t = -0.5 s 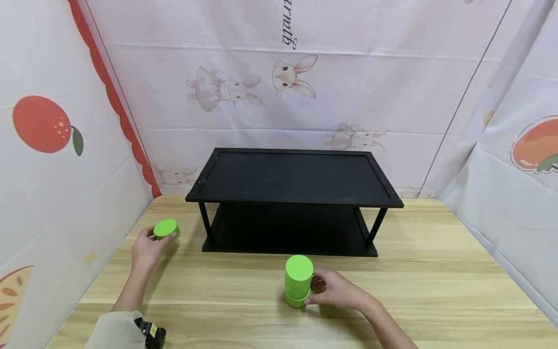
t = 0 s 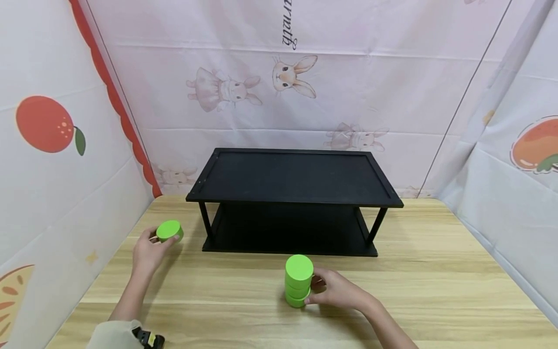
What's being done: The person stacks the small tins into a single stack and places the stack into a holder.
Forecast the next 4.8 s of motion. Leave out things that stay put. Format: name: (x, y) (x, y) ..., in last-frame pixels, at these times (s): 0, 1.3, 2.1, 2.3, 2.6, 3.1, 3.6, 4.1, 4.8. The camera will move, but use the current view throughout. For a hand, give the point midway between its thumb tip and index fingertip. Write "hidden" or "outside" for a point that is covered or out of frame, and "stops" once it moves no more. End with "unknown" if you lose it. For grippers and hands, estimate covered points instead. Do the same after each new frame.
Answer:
small green round tin: (170, 232) (179, 237) (190, 238) (195, 239) (197, 240) (206, 238) (215, 240) (222, 238) (234, 238)
left hand: (164, 231) (173, 235) (186, 236) (190, 236) (193, 237) (201, 237) (211, 240) (218, 237) (229, 239)

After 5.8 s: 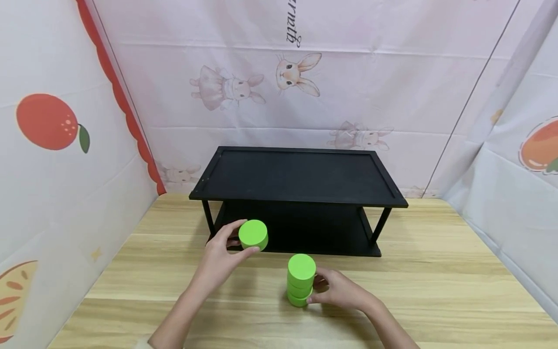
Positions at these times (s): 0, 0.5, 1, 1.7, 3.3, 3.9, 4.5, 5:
small green round tin: (253, 235) (261, 238) (266, 240) (274, 240) (290, 244) (298, 247) (301, 252) (301, 254)
left hand: (248, 235) (257, 238) (262, 240) (270, 239) (287, 242) (294, 246) (297, 251) (297, 254)

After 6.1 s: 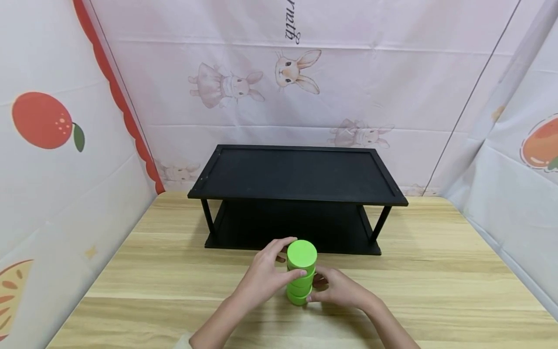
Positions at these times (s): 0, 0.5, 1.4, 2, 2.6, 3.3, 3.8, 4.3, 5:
left hand: (298, 255) (298, 254) (287, 285) (290, 288) stops

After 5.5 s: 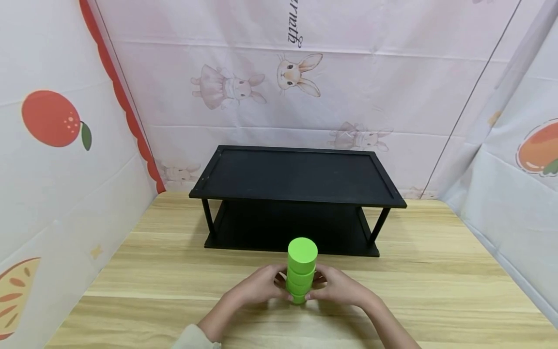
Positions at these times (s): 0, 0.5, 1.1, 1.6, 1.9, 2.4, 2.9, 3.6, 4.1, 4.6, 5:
small green round tin: (302, 255) (301, 250) (301, 241) (300, 238) (301, 239) (300, 236) (302, 230) (301, 225) (300, 219) (299, 215) (299, 212)
stack of three green tins: (299, 285) (298, 281) (298, 274) (298, 273) (298, 273) (298, 270) (299, 265) (299, 261) (299, 257) (299, 252) (298, 250)
left hand: (291, 287) (290, 282) (290, 277) (290, 275) (289, 274) (289, 272) (290, 268) (291, 264) (290, 260) (291, 257) (290, 255)
right hand: (298, 286) (297, 281) (298, 275) (297, 274) (298, 273) (297, 271) (299, 268) (299, 262) (299, 258) (299, 255) (299, 252)

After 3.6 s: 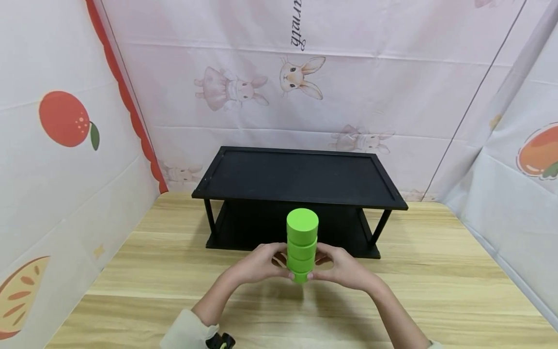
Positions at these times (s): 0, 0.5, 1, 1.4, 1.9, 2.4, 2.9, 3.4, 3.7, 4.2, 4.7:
small green round tin: (303, 226) (302, 221) (301, 216) (301, 213) (302, 209) (302, 207) (301, 203) (302, 200) stops
stack of three green tins: (301, 262) (300, 258) (301, 253) (300, 251) (301, 247) (302, 245) (300, 242) (300, 240) stops
left hand: (293, 265) (291, 261) (292, 258) (292, 256) (293, 253) (293, 251) (293, 246) stops
right hand: (301, 263) (301, 259) (301, 256) (301, 253) (302, 252) (303, 250) (303, 247) stops

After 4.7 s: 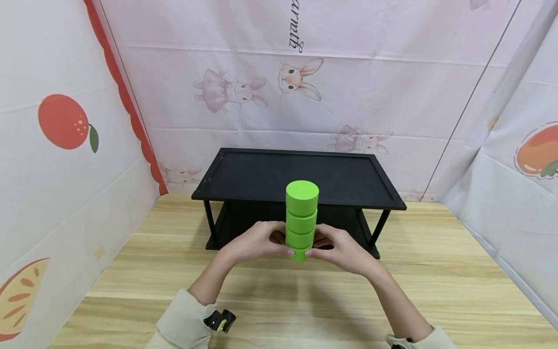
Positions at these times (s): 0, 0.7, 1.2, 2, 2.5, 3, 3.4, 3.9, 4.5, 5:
small green round tin: (302, 198) (301, 192) (301, 188) (301, 185) (301, 182) (301, 181) (301, 177) (302, 171) (303, 167) (303, 162)
stack of three green tins: (300, 237) (300, 231) (300, 229) (299, 225) (299, 222) (299, 221) (300, 218) (300, 212) (301, 208) (301, 203)
left hand: (291, 243) (291, 239) (290, 235) (291, 230) (291, 229) (291, 228) (291, 225) (291, 220) (292, 216) (293, 211)
right hand: (301, 243) (301, 238) (300, 235) (300, 230) (300, 229) (300, 228) (301, 224) (301, 219) (302, 215) (302, 211)

